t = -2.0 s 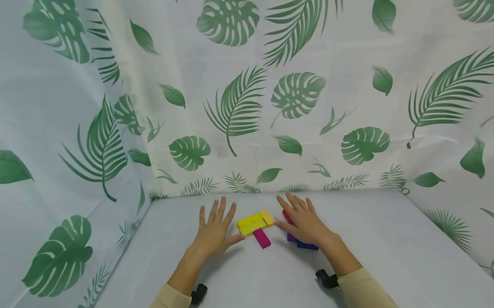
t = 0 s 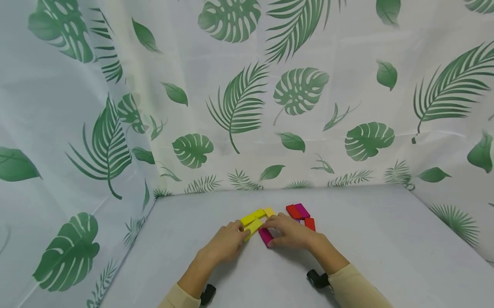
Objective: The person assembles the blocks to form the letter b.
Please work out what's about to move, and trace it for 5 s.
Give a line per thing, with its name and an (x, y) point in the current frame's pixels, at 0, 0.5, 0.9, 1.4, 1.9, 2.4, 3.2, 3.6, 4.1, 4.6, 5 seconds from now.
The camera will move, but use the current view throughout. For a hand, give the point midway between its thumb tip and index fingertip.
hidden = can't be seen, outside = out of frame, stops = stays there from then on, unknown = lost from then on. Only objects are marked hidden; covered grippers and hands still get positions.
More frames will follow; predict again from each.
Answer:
long yellow block: (253, 228) (251, 235) (251, 243) (249, 248) (248, 255) (252, 263) (256, 267) (257, 269) (258, 270) (260, 273) (260, 275)
left hand: (256, 238) (253, 245) (257, 256) (259, 254) (260, 261) (263, 265) (266, 271) (265, 272) (267, 275) (268, 278) (268, 280)

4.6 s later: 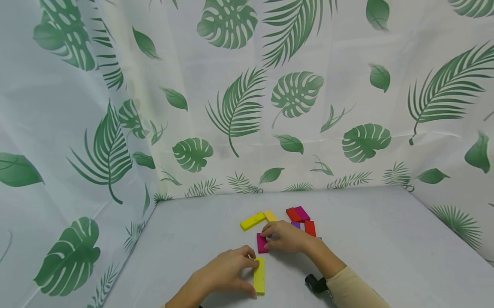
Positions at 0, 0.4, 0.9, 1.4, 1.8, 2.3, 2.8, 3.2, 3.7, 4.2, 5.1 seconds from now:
magenta block: (262, 243) (261, 245) (261, 247) (261, 251) stops
right hand: (270, 243) (269, 243) (268, 246) (268, 248) (269, 251) (269, 252) (269, 253) (269, 253) (269, 237) (269, 226) (257, 218)

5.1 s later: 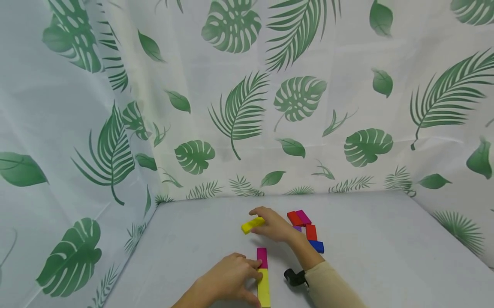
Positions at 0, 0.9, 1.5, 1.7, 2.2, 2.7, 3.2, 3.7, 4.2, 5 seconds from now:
long yellow block: (252, 224) (249, 227) (252, 232) (255, 232) (257, 231) (258, 231) (258, 234) stops
right hand: (258, 221) (255, 231) (257, 235) (259, 236) (262, 230) (264, 229) (265, 233) (265, 236) stops

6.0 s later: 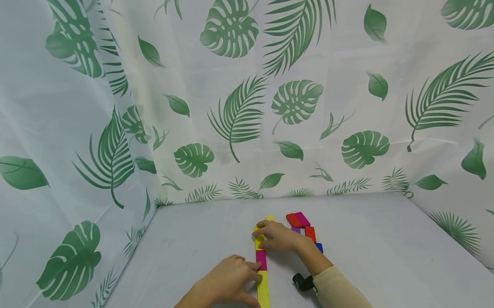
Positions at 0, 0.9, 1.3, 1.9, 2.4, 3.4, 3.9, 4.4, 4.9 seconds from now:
right hand: (264, 242) (264, 242) (265, 236) (273, 224) (276, 223) (278, 226) (278, 224) (276, 220) (274, 219)

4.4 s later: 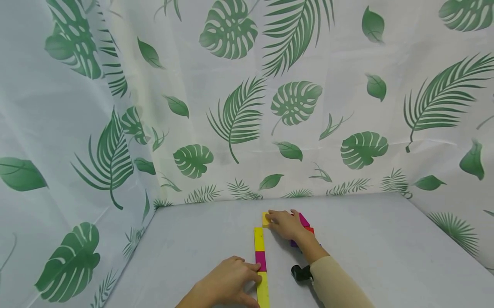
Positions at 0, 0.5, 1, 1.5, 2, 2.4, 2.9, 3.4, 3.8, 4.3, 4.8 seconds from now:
right hand: (275, 221) (273, 220) (270, 219) (268, 219) stops

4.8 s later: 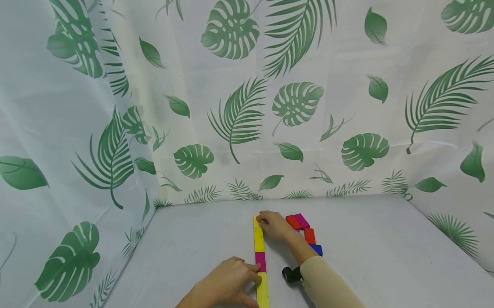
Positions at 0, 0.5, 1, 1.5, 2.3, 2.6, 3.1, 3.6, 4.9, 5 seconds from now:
right hand: (266, 221) (265, 220) (267, 221) (267, 224) (278, 224) (285, 226) (295, 227) (303, 228) (312, 250) (312, 251)

